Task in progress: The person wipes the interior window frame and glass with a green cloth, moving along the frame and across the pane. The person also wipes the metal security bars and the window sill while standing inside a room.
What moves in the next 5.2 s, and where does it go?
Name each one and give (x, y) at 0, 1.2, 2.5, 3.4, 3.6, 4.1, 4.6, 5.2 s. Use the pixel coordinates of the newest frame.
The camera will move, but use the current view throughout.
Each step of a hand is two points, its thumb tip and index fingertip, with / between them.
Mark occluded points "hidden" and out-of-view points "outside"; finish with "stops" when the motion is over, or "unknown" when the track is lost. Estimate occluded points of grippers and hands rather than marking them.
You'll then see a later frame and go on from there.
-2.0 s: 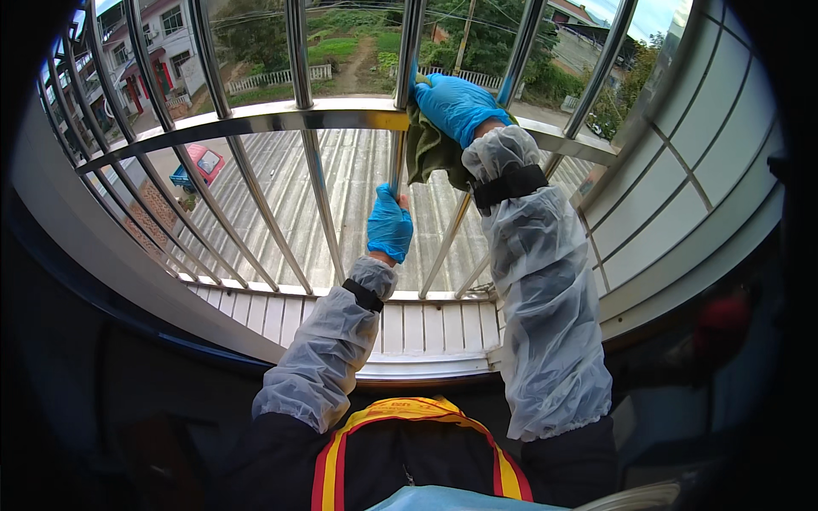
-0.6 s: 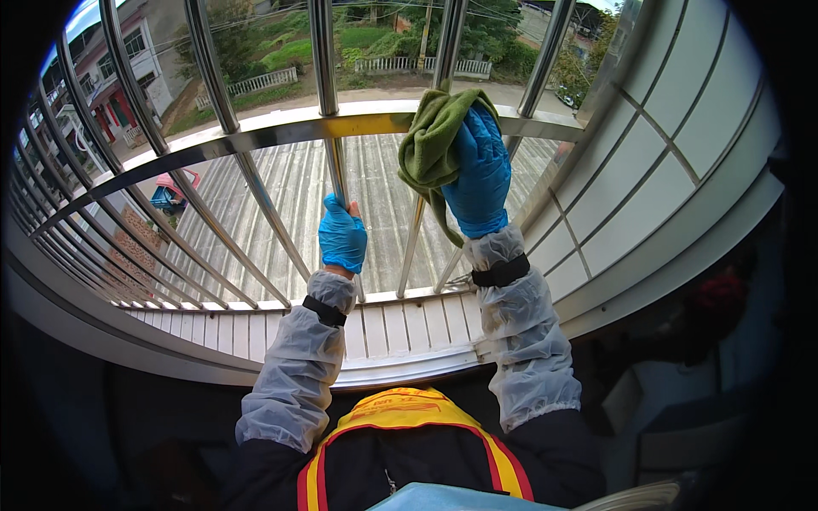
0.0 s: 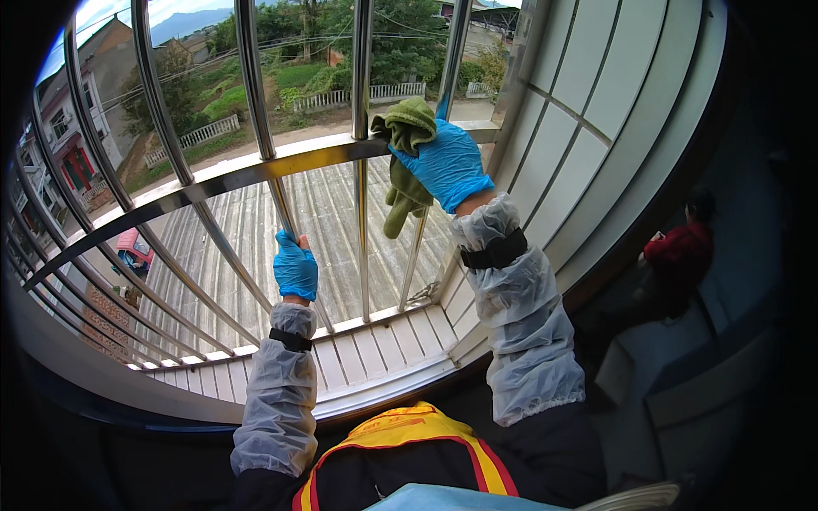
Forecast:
green cleaning cloth: (406, 147) outside (375, 149) (445, 148) (451, 138) (464, 212) (467, 147) (508, 30)
right hand: (387, 141)/(401, 130) outside (382, 138)/(385, 121) (441, 128)/(459, 101) (447, 122)/(455, 114) (470, 181)/(481, 161) (467, 107)/(476, 109) outside

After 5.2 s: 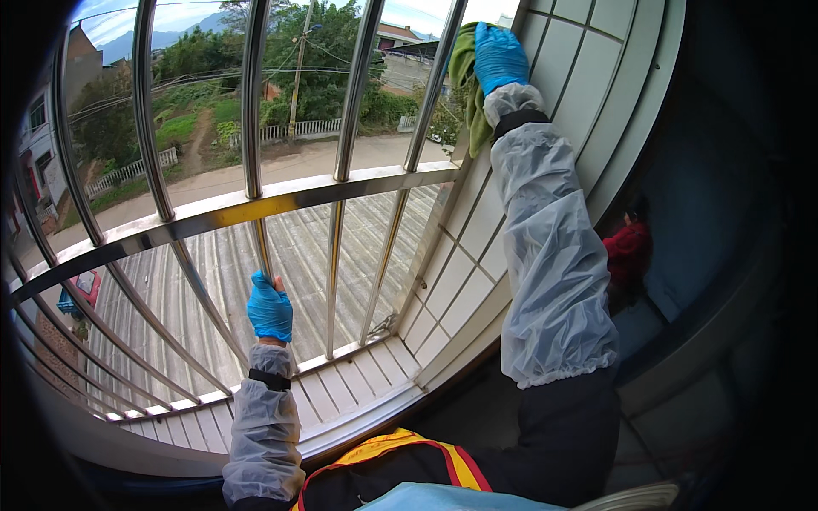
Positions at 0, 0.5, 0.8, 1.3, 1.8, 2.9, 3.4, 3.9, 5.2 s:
green cleaning cloth: (469, 77) (459, 124) (434, 204) (351, 200) (424, 177) (431, 181) (456, 141) (456, 172) (408, 274)
right hand: (484, 47)/(483, 29) (459, 129)/(486, 102) (452, 197)/(459, 187) (354, 197)/(386, 177) (438, 165)/(438, 156) (447, 153)/(447, 152) (463, 113)/(464, 100) (450, 183)/(476, 156) (416, 276)/(409, 258)

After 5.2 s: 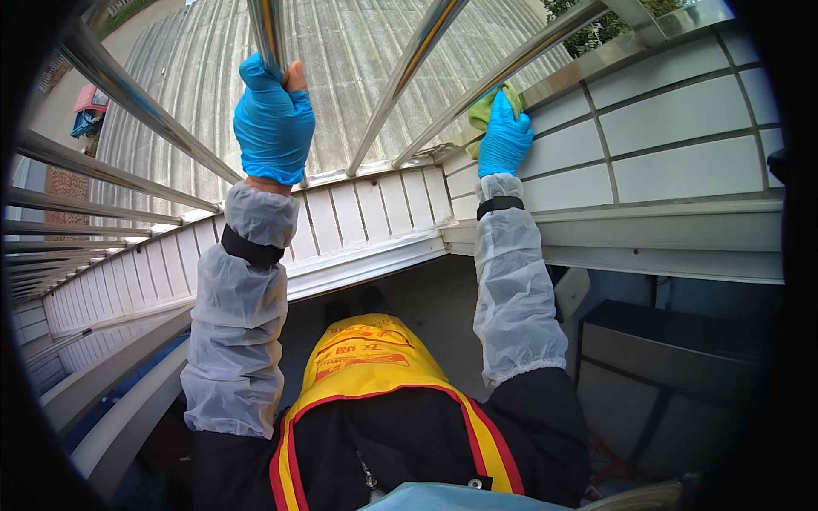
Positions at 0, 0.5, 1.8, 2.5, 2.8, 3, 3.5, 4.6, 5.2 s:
green cleaning cloth: (491, 110) (480, 156) (411, 182) (396, 185) (400, 185) (411, 188) (388, 189) (360, 196) (381, 209)
left hand: (298, 64)/(279, 71) (301, 62)/(279, 69) (288, 59)/(269, 66) (284, 57)/(265, 62) (267, 59)/(235, 40) (265, 61)/(232, 40) (272, 59)/(251, 49) (281, 56)/(267, 65) (297, 64)/(273, 65)
right hand: (501, 117)/(502, 90) (446, 149)/(446, 147) (421, 163)/(421, 161) (401, 183)/(404, 174) (412, 184)/(411, 172) (426, 180)/(428, 166) (390, 183)/(387, 173) (367, 191)/(367, 157) (391, 198)/(387, 166)

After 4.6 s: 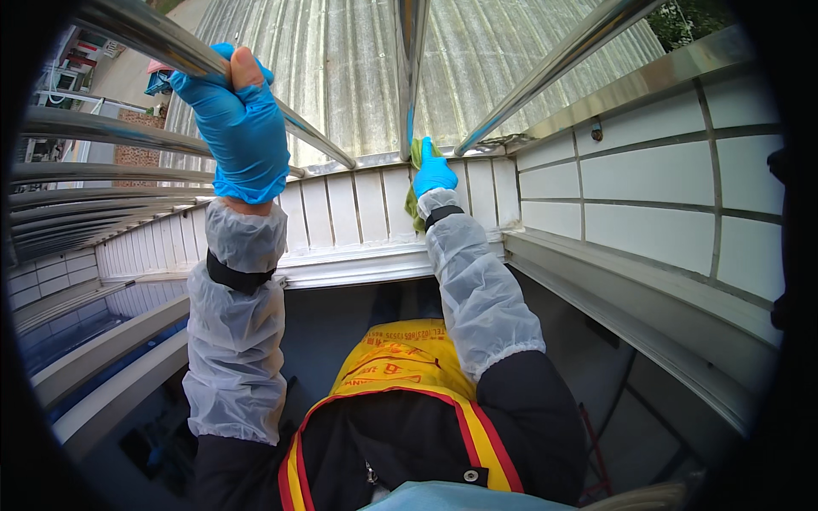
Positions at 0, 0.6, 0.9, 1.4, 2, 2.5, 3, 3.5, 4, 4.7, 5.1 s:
green cleaning cloth: (419, 181) (442, 198) (509, 84) (444, 168) (519, 73) outside (445, 205) (414, 261) (445, 150) (384, 156) (371, 152)
left hand: (250, 50)/(235, 63) (282, 52)/(253, 57) (281, 52)/(258, 63) (280, 55)/(253, 65) (286, 55)/(268, 66) (283, 55)/(269, 64) (296, 88)/(273, 76) (407, 260)/(401, 236) (435, 158)/(452, 135) (392, 172)/(396, 143) (370, 173)/(370, 167)
right hand: (427, 177)/(430, 140) (454, 188)/(453, 151) (504, 116)/(507, 92) (451, 166)/(449, 162) (514, 103)/(515, 73) (436, 2)/outside (456, 196)/(448, 178) (439, 303)/(458, 267) (540, 369)/(537, 357) (530, 341)/(526, 329) (535, 345)/(530, 332)

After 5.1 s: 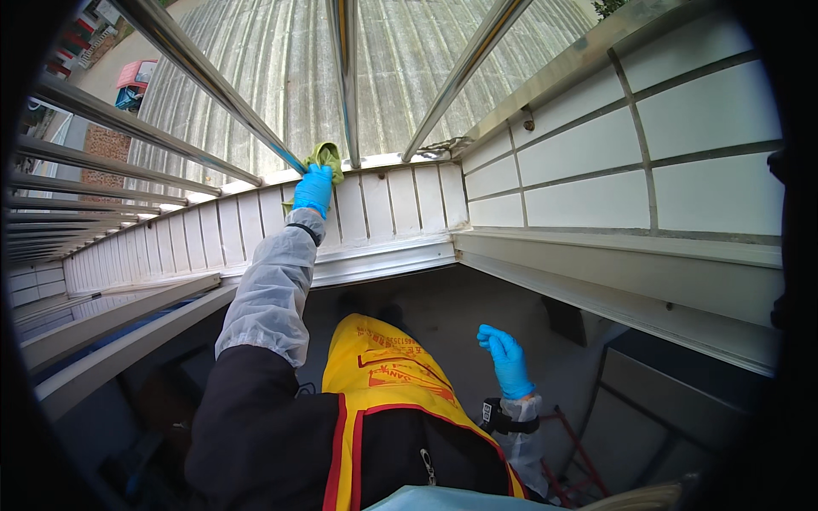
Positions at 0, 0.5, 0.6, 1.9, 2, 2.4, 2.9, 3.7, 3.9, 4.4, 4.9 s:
green cleaning cloth: (323, 164) (330, 176) (326, 164) (294, 222) (283, 201) (301, 190) (249, 188) (226, 234) (249, 221) (411, 186) (362, 214)
left hand: (322, 184)/(322, 179) (330, 178)/(329, 155) (334, 169)/(335, 150) (295, 219)/(289, 199) (285, 208)/(276, 182) (284, 168)/(283, 165) (256, 201)/(251, 177) (226, 233)/(211, 224) (272, 219)/(260, 205) (448, 199)/(444, 176) (351, 250)/(363, 229)
right hand: (491, 340)/(485, 329) (489, 336)/(484, 325) (489, 337)/(483, 326) (456, 326)/(450, 315) (454, 325)/(448, 314) (466, 333)/(460, 323) (455, 324)/(448, 316) (447, 322)/(441, 311) (459, 335)/(454, 324) (502, 373)/(499, 362) (491, 356)/(486, 345)

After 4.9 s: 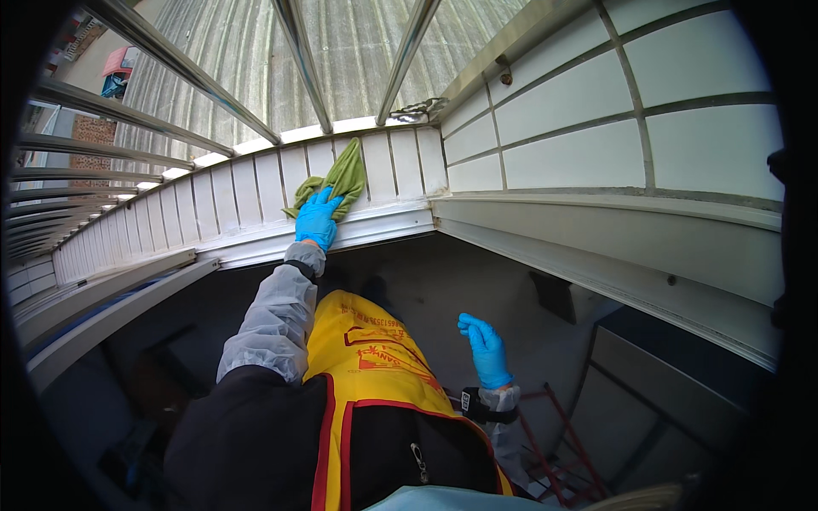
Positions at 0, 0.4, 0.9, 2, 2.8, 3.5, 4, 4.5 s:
green cleaning cloth: (337, 181) (332, 172) (314, 163) (362, 177) (314, 271) (235, 205) (426, 286) (238, 214)
left hand: (326, 219)/(338, 197) (304, 196)/(306, 178) (299, 173)/(300, 154) (386, 203)/(386, 186) (293, 263)/(297, 263) (257, 218)/(244, 216) (425, 284)/(420, 286) (274, 222)/(261, 223)
right hand: (470, 331)/(465, 319) (473, 333)/(469, 322) (474, 325)/(470, 314) (475, 347)/(472, 337) (452, 322)/(446, 311) (457, 327)/(452, 317) (462, 335)/(457, 324) (445, 320)/(441, 310)

